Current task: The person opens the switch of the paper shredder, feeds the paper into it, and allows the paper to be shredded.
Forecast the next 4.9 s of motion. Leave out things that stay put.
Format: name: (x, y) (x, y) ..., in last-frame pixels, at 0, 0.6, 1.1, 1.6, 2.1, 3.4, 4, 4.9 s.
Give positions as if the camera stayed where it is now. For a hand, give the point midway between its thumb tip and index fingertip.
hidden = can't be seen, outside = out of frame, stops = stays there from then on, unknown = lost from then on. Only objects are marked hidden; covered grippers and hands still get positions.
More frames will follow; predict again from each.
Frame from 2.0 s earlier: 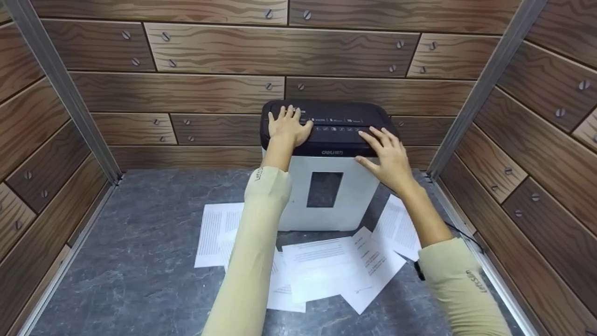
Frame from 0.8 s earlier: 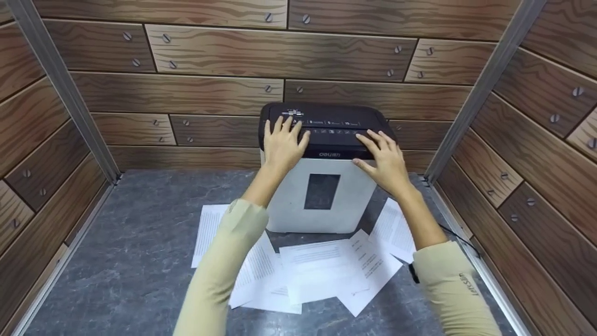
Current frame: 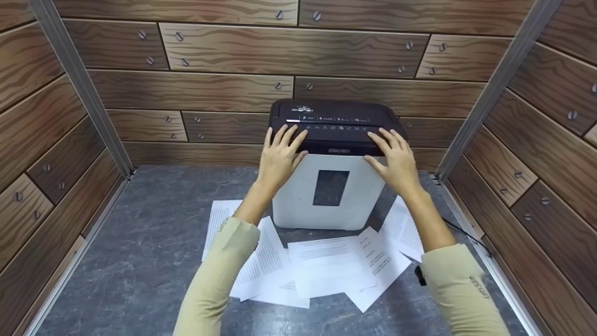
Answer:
white paper sheet with a short printed paragraph: (330, 266) (330, 266) (330, 266) (331, 266) (330, 261) (337, 228) (337, 227) (338, 223)
left hand: (315, 147) (320, 194) (320, 256) (319, 253) (316, 240) (311, 225) stops
right hand: (373, 152) (365, 199) (354, 248) (354, 253) (368, 242) (372, 233) (376, 229) (375, 227)

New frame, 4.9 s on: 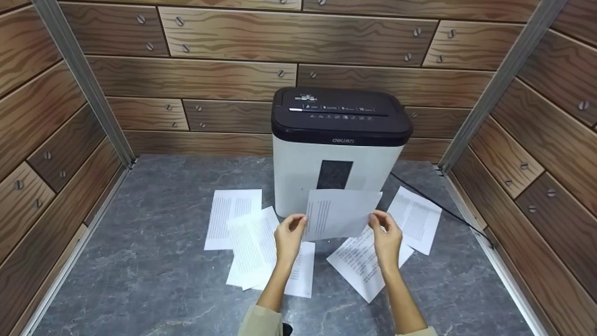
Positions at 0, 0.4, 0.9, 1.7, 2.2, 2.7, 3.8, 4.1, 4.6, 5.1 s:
white paper sheet with a short printed paragraph: (341, 214) (340, 218) (341, 211) (350, 190) (360, 161) (368, 118) (358, 106) (358, 109) (354, 116) (352, 118)
left hand: (314, 219) (314, 216) (314, 210) (318, 186) (321, 160) (323, 120) (319, 107) (319, 109) (319, 115) (320, 121)
right hand: (378, 218) (379, 214) (382, 207) (393, 185) (405, 155) (421, 113) (399, 105) (397, 108) (393, 117) (391, 121)

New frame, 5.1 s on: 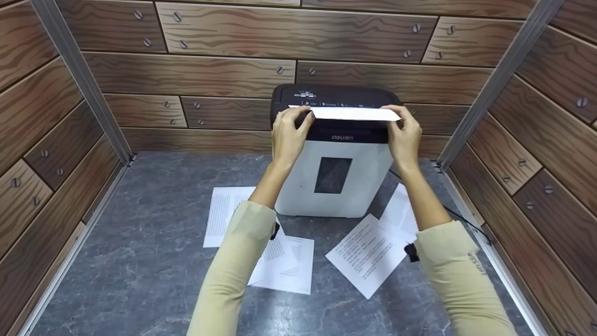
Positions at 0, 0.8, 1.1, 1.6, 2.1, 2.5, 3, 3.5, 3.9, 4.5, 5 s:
white paper sheet with a short printed paragraph: (352, 114) (349, 112) (345, 103) (345, 103) (345, 103) hidden hidden hidden hidden hidden hidden
left hand: (319, 117) (320, 118) (322, 125) (321, 132) stops
right hand: (390, 117) (389, 119) (390, 124) (386, 132) stops

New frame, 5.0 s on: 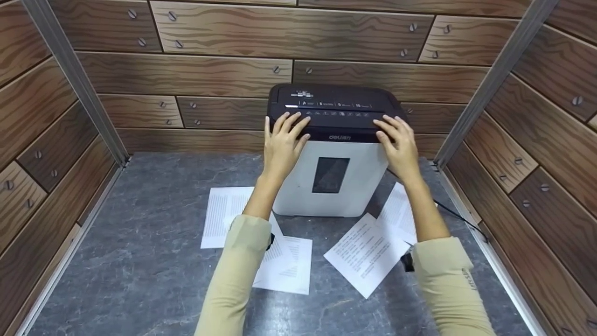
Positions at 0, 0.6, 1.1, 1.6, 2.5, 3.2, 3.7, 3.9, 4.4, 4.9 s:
white paper sheet with dense printed text: (367, 255) (367, 255) (367, 255) (366, 254) (359, 256) (360, 229) (354, 223) (354, 218) (356, 204) (352, 188)
left hand: (318, 133) (318, 133) (328, 159) (350, 246) (339, 248) (337, 234) (333, 221) (332, 219) (329, 206) (325, 192)
right hand: (383, 133) (384, 138) (396, 176) (388, 255) (379, 257) (386, 240) (388, 229) (389, 225) (389, 213) unknown

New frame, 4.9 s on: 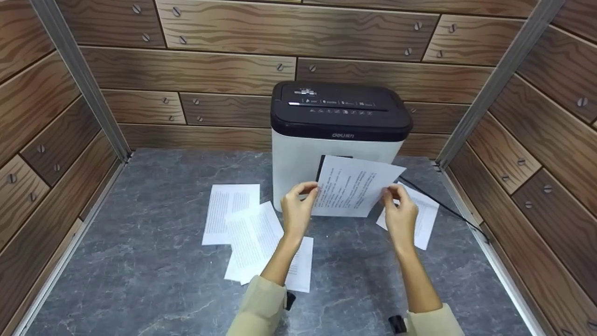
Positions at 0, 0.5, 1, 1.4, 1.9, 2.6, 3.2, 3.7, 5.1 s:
white paper sheet with dense printed text: (354, 187) (358, 165) (367, 132) (371, 99) (361, 96) (359, 101) (352, 110) (346, 110) (346, 110)
left hand: (327, 190) (325, 171) (328, 142) (329, 111) (324, 101) (322, 105) (321, 115) (317, 121) unknown

